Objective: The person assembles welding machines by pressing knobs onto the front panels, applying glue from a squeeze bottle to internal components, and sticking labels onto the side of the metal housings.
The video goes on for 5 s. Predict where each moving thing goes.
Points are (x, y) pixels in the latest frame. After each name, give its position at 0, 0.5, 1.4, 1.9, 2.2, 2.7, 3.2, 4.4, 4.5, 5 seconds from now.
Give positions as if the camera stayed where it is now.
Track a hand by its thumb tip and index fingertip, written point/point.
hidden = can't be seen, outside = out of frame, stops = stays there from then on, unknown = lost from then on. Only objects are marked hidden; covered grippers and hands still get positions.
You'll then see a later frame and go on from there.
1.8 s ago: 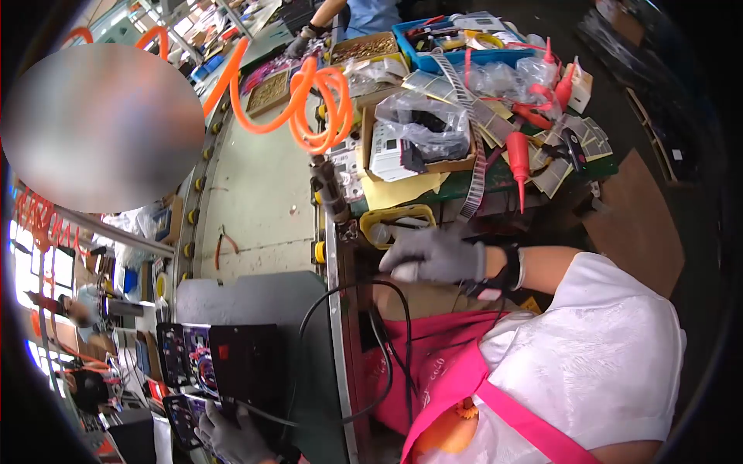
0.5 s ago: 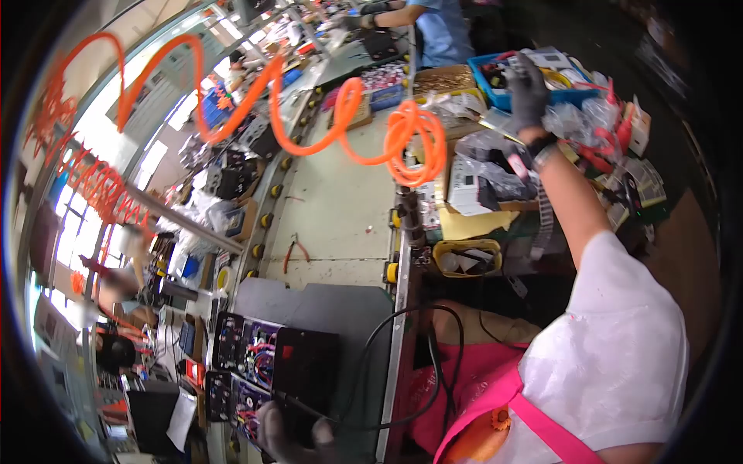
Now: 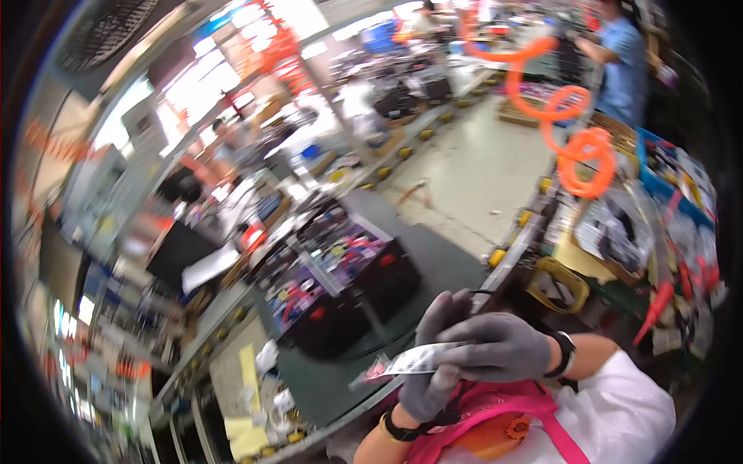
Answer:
long white barcode label strip: (424, 357) (411, 388) (384, 326) (404, 300) (410, 294) (409, 296) (407, 295) (396, 356) (387, 340) (382, 328)
left hand: (454, 370)/(442, 294) (296, 385)/(304, 345) (382, 343)/(340, 309) (433, 355)/(376, 308) (436, 350)/(415, 312) (430, 335)/(406, 310) (418, 321)/(402, 305) (367, 350)/(352, 335) (342, 349)/(329, 333) (339, 294)/(334, 279)
right hand: (460, 371)/(441, 359) (506, 383)/(489, 375) (415, 331)/(403, 333) (433, 322)/(428, 325) (439, 313)/(435, 312) (431, 329)/(416, 311) (417, 312)/(411, 304) (370, 275)/(366, 278) stops

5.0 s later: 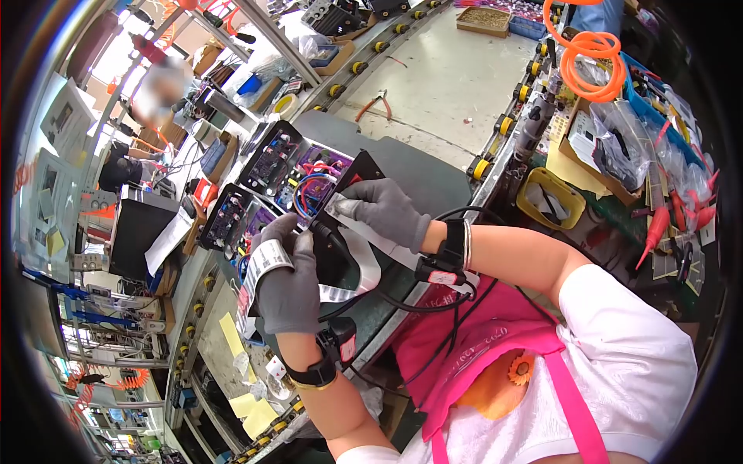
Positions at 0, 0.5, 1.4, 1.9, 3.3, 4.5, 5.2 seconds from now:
long white barcode label strip: (367, 273) (358, 259) (367, 359) (300, 369) (292, 344) (294, 336) (296, 331)
left hand: (304, 239)/(294, 220) (319, 207)/(318, 202) (361, 402)/(274, 357) (320, 397)/(273, 385) (245, 315)/(232, 301) (251, 297)/(247, 290) (259, 286)/(254, 287)
right hand: (338, 204)/(335, 206) (336, 204)/(335, 204) (372, 337)/(353, 327) (307, 397)/(298, 386) (274, 284)/(272, 287) (273, 283)/(275, 284) (272, 280)/(275, 282)

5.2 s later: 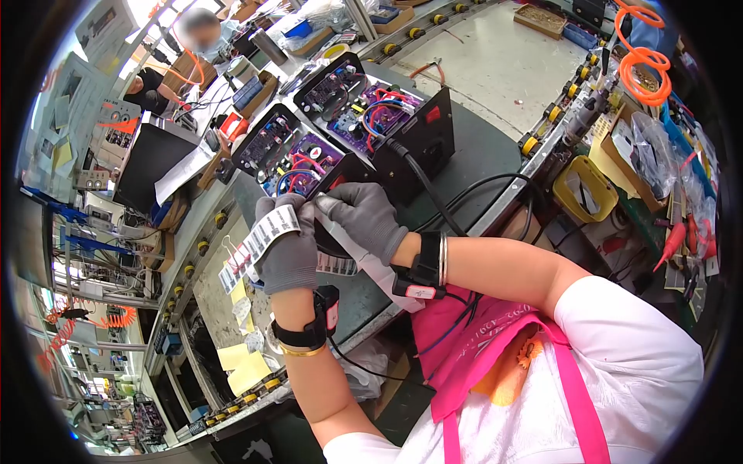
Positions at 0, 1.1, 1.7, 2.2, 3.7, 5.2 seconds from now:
long white barcode label strip: (336, 264) (428, 353) (520, 250) (642, 216) (677, 206) (677, 206)
black open welding machine: (296, 165) (296, 165) (296, 165) (296, 165) (353, 281) (382, 238)
black open welding machine: (377, 116) (377, 116) (377, 116) (377, 116) (373, 137) (376, 77)
left hand: (305, 205)/(298, 205) (409, 365)/(412, 333) (578, 293)/(582, 278) (600, 253)/(600, 193) (414, 360)/(395, 356) (390, 311)/(351, 319)
right hand: (320, 201)/(321, 206) (321, 192)/(316, 178) (573, 282)/(544, 254) (702, 144)/(698, 132) (429, 85)/(420, 82) (379, 110)/(363, 100)

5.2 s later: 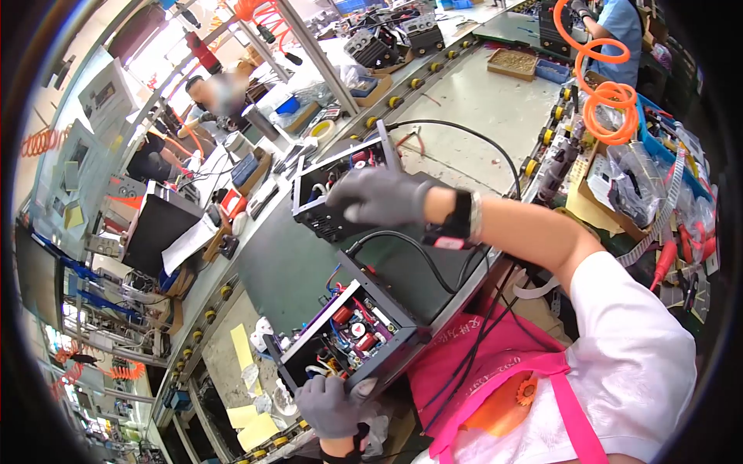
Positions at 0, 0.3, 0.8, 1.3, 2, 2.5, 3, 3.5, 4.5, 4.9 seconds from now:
black open welding machine: (348, 336) (346, 337) (336, 320) (343, 304) stops
black open welding machine: (346, 180) (350, 182) (359, 174) (365, 172) stops
yellow label backing sheet: hidden hidden hidden hidden (648, 164) (648, 130) (640, 74) (462, 274) (471, 351) (436, 351)
silver rectangular label: hidden hidden hidden hidden hidden hidden hidden hidden (481, 346) (469, 286)
left hand: (374, 382)/(341, 388) (379, 374)/(346, 385) (375, 349)/(343, 361) (369, 335)/(339, 344) unknown
right hand: (351, 212)/(337, 202) (337, 218)/(332, 190) (358, 173)/(361, 170) (440, 181)/(430, 177) unknown

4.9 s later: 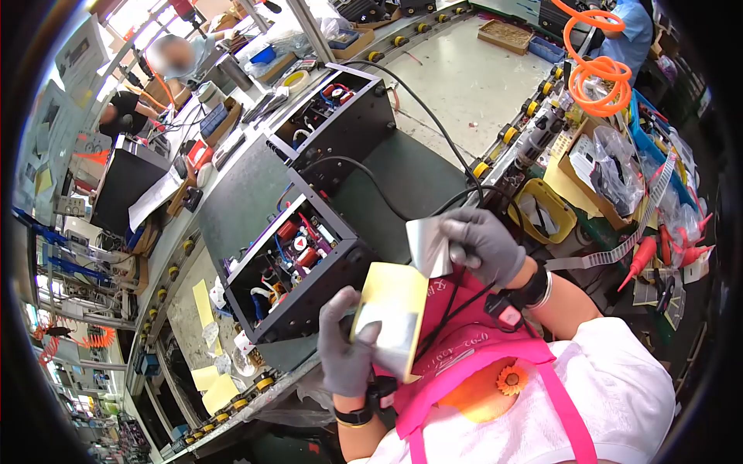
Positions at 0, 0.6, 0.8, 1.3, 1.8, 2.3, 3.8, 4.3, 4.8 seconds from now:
yellow label backing sheet: (390, 316) (393, 368) (386, 365) (382, 374) (383, 374) (391, 376) (411, 331) stops
silver rectangular label: (430, 246) (372, 313) (357, 304) (346, 290) (346, 292) (330, 293) (336, 284) stops
left hand: (378, 324)/(353, 297) (362, 332)/(370, 335) (349, 327)/(354, 325) (350, 337)/(351, 333) (354, 337)/(355, 332) (362, 340)/(363, 334) (406, 326)/(383, 304) stops
right hand: (447, 224)/(437, 232) (382, 307)/(371, 300) (357, 304)/(353, 305) (341, 287)/(350, 292) (338, 286)/(349, 288) (340, 308)/(334, 311) (407, 315)/(392, 296) stops

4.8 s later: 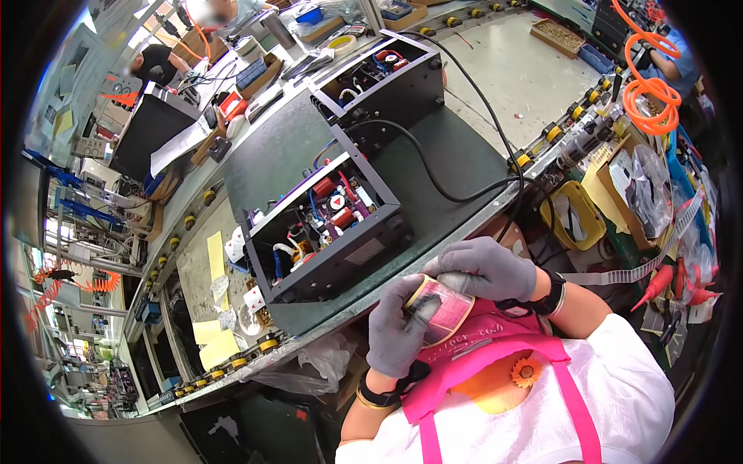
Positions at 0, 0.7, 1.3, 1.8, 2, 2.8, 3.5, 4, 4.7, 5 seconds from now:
yellow label backing sheet: (439, 310) (444, 306) (442, 303) (446, 303) (445, 304) (435, 267) (460, 306) (431, 318) (436, 304) (437, 303)
silver rectangular label: (445, 306) (449, 302) (447, 299) (450, 297) (450, 299) (464, 228) (451, 243) (425, 102) stops
left hand: (436, 304)/(420, 282) (438, 299)/(421, 278) (436, 294)/(416, 274) (438, 295)/(421, 275) (438, 295)/(423, 273) (422, 298)/(377, 265) (449, 252)/(456, 256) (396, 276)/(402, 273) (397, 272)/(402, 272) (398, 270)/(403, 271)
right hand: (444, 290)/(429, 271) (448, 283)/(433, 264) (443, 297)/(430, 268) (451, 279)/(434, 256) (450, 283)/(436, 265) (479, 204)/(468, 208) (472, 231)/(457, 217) (426, 95)/(425, 97) stops

